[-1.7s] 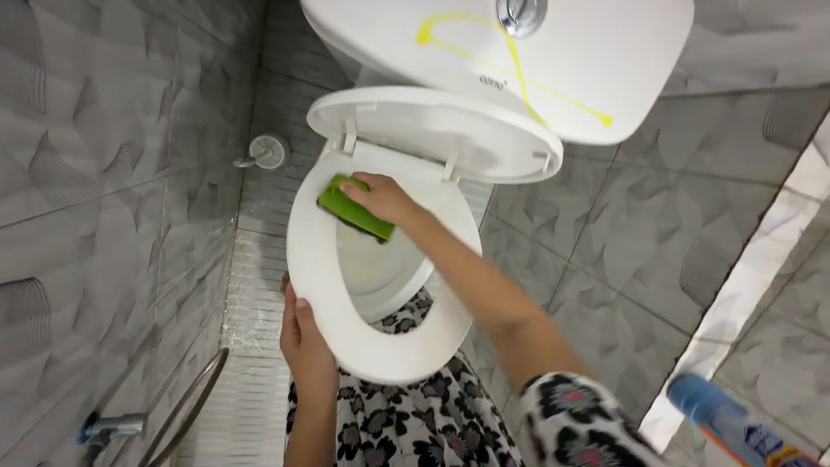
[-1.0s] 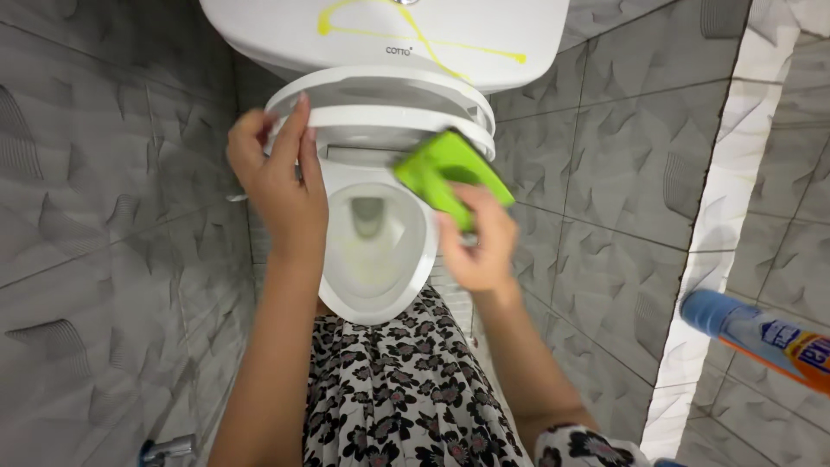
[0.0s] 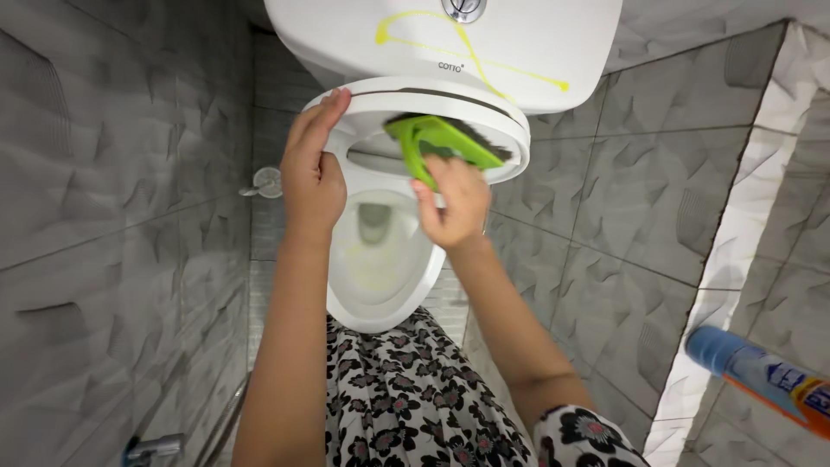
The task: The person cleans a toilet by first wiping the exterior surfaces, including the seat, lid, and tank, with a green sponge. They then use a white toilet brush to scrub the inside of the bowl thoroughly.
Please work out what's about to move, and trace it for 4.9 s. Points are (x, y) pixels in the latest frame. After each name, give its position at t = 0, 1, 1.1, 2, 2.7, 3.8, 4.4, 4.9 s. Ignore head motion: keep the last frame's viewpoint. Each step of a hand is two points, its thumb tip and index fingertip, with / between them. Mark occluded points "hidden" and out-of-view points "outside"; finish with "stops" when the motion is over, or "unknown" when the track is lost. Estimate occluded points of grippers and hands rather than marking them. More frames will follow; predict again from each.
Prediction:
green scrub sponge with handle: (445, 144) (314, 161) (318, 169) (385, 195) (387, 188) (433, 172) (476, 178) (473, 179)
white toilet seat ring: (418, 130) (402, 144) (403, 144) (412, 158) (394, 151) (423, 141) stops
white toilet lid: (420, 93) (420, 93) (420, 93) (420, 93) (420, 93) (422, 109) (420, 116) (416, 119)
left hand: (322, 158)/(347, 94) (268, 194)/(266, 137) (267, 195)/(265, 138) (278, 205)/(267, 144) (266, 181)/(247, 130) (368, 148)/(392, 109) (372, 128)/(397, 96) (401, 136)/(385, 96)
right hand: (407, 176)/(417, 153) (293, 190)/(293, 174) (289, 193)/(290, 178) (378, 211)/(357, 185) (374, 193)/(388, 185) (402, 200)/(414, 182) (438, 211)/(450, 191) (432, 205)/(441, 183)

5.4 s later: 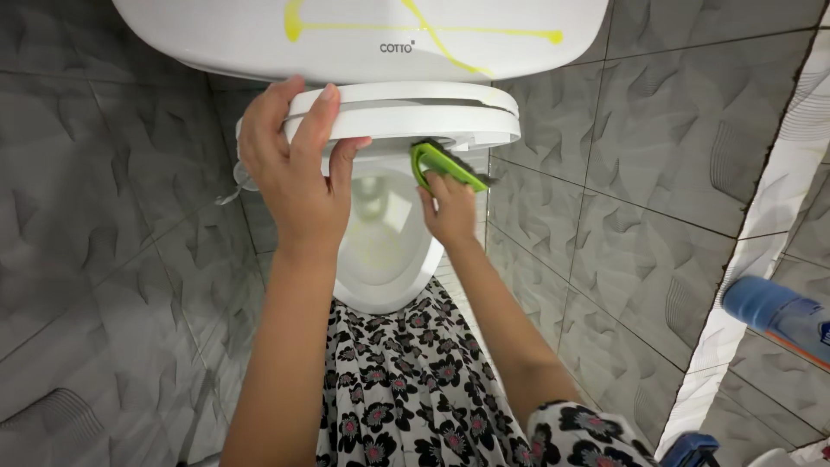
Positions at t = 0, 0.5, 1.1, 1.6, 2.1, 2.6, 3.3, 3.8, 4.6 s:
green scrub sponge with handle: (447, 167) (422, 167) (366, 168) (349, 174) (377, 215) (425, 307) (392, 188) (332, 192) (294, 186)
white toilet seat ring: (386, 130) (392, 127) (400, 124) (406, 125) (403, 151) (397, 258) hidden hidden hidden
white toilet lid: (389, 96) (393, 93) (391, 95) (408, 92) (410, 121) (399, 211) (379, 244) (380, 246) (392, 236)
left hand: (368, 129)/(331, 91) (368, 130)/(324, 90) (354, 123)/(311, 92) (310, 127)/(327, 88) (303, 170)/(323, 119) (332, 298)/(311, 254) (315, 337)/(320, 309) (286, 373)/(313, 317) (357, 338)/(340, 312)
right hand: (419, 184)/(425, 172) (407, 187)/(403, 180) (367, 187)/(361, 177) (332, 178)/(329, 163) (379, 236)/(390, 213) (434, 314)/(434, 284) (381, 192)/(392, 183) (341, 197)/(340, 181) (255, 233)/(247, 219)

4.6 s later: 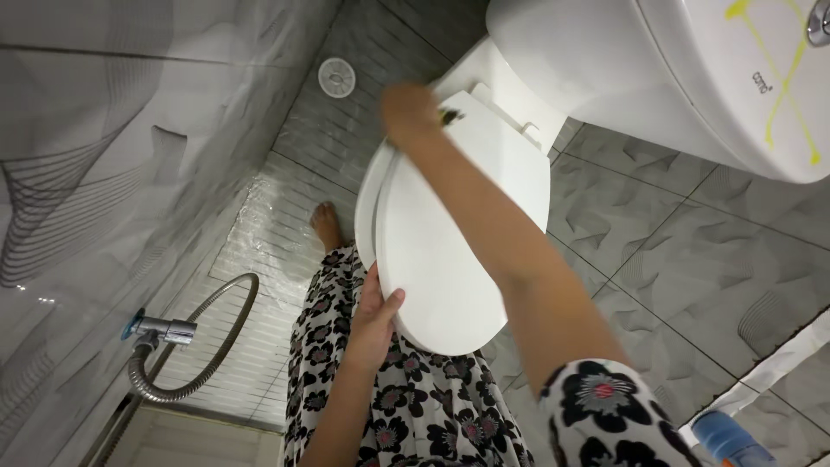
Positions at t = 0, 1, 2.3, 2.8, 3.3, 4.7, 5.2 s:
green scrub sponge with handle: (434, 119) (419, 263) (540, 368) (555, 316) (571, 172) (433, 135) (447, 279)
white toilet lid: (459, 223) (472, 210) (476, 228) (463, 227) (430, 215) (438, 206) (438, 206)
left hand: (404, 291)/(389, 258) (330, 274)/(397, 254) (440, 265)/(419, 228) (433, 277)/(419, 236) (394, 253)/(368, 235) (365, 247)/(356, 234) (374, 243)/(364, 235)
right hand: (367, 132)/(368, 115) (395, 312)/(375, 276) (553, 381)/(573, 371) (575, 313)/(577, 299) (591, 158)/(594, 148) (440, 151)/(441, 150) (444, 283)/(450, 285)

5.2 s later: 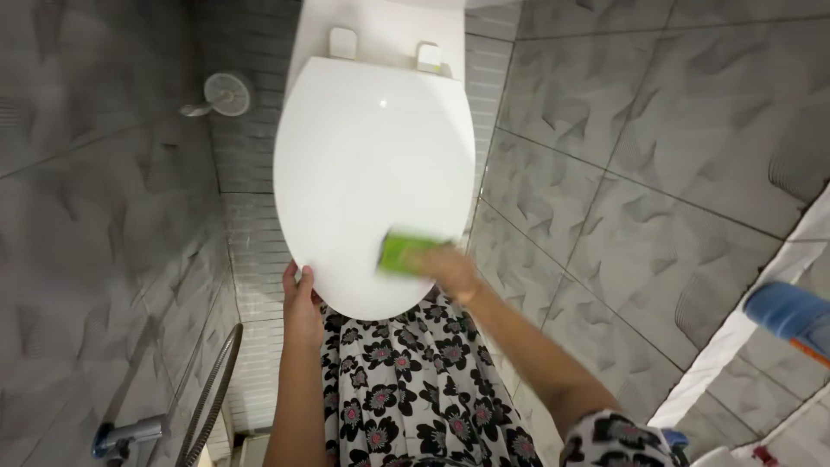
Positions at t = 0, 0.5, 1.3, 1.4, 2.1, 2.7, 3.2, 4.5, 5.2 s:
green scrub sponge with handle: (412, 254) (430, 224) (444, 41) (469, 54) (386, 37) (387, 24) (389, 28) (268, 31) (405, 48)
left hand: (306, 266)/(301, 258) (319, 262)/(294, 247) (377, 212)/(322, 164) (377, 209)/(322, 161) (375, 194)/(314, 145) (369, 194)/(306, 137) stops
right hand: (409, 261)/(420, 258) (434, 234)/(437, 220) (453, 71)/(448, 46) (458, 73)/(456, 46) (406, 50)/(384, 31) (399, 60)/(376, 34) (397, 63)/(372, 41) (286, 48)/(256, 36) (405, 60)/(398, 22)

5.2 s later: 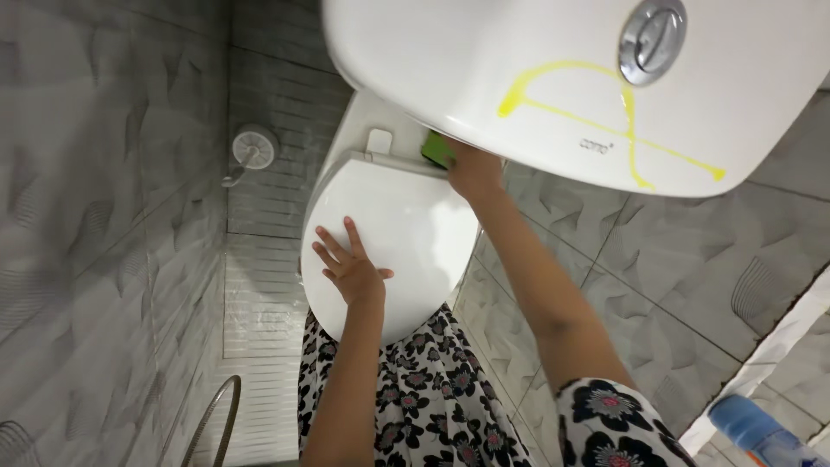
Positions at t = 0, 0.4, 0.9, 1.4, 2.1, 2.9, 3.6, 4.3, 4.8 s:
green scrub sponge with handle: (444, 150) (454, 163) hidden hidden (621, 137) (788, 110) (572, 42) outside outside
left hand: (388, 271)/(343, 216) (391, 272)/(342, 216) (417, 265)/(405, 208) (418, 266)/(408, 206) (447, 222)/(447, 188) (536, 125)/(532, 38) (503, 142)/(465, 47) (346, 133)/(317, 73) (355, 140)/(342, 80)
right hand: (442, 159)/(441, 129) (466, 164)/(473, 147) (495, 185)/(503, 170) (500, 171)/(510, 156) (587, 193)/(644, 145) (809, 74)/outside (572, 67)/(629, 2) outside outside

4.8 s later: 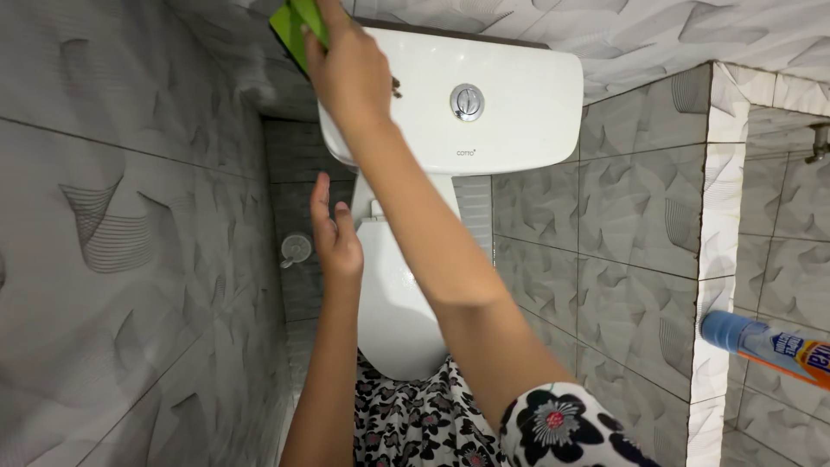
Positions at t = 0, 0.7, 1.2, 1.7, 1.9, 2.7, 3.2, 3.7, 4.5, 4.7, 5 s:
green scrub sponge with handle: (311, 39) (476, 172) (583, 109) (541, 129) (523, 152) (480, 145) (480, 172) (521, 192) (496, 192) (407, 188) (441, 191)
left hand: (338, 205)/(322, 176) (447, 173)/(444, 129) (521, 171)/(514, 122) (546, 149)/(540, 103) (550, 146)/(542, 101) (546, 146)/(542, 105) (523, 172)/(525, 147) (405, 273)/(397, 245) (378, 305)/(359, 278) (373, 310)/(353, 284) (359, 321)/(338, 298)
right hand: (308, 56)/(312, 9) (491, 175)/(513, 149) (591, 100)/(602, 88) (577, 133)/(558, 125) (545, 124)/(528, 124) (505, 136)/(487, 137) (483, 174)/(471, 177) (510, 214)/(511, 200) (460, 226)/(464, 205) (404, 227)/(400, 204) (440, 209)/(420, 195)

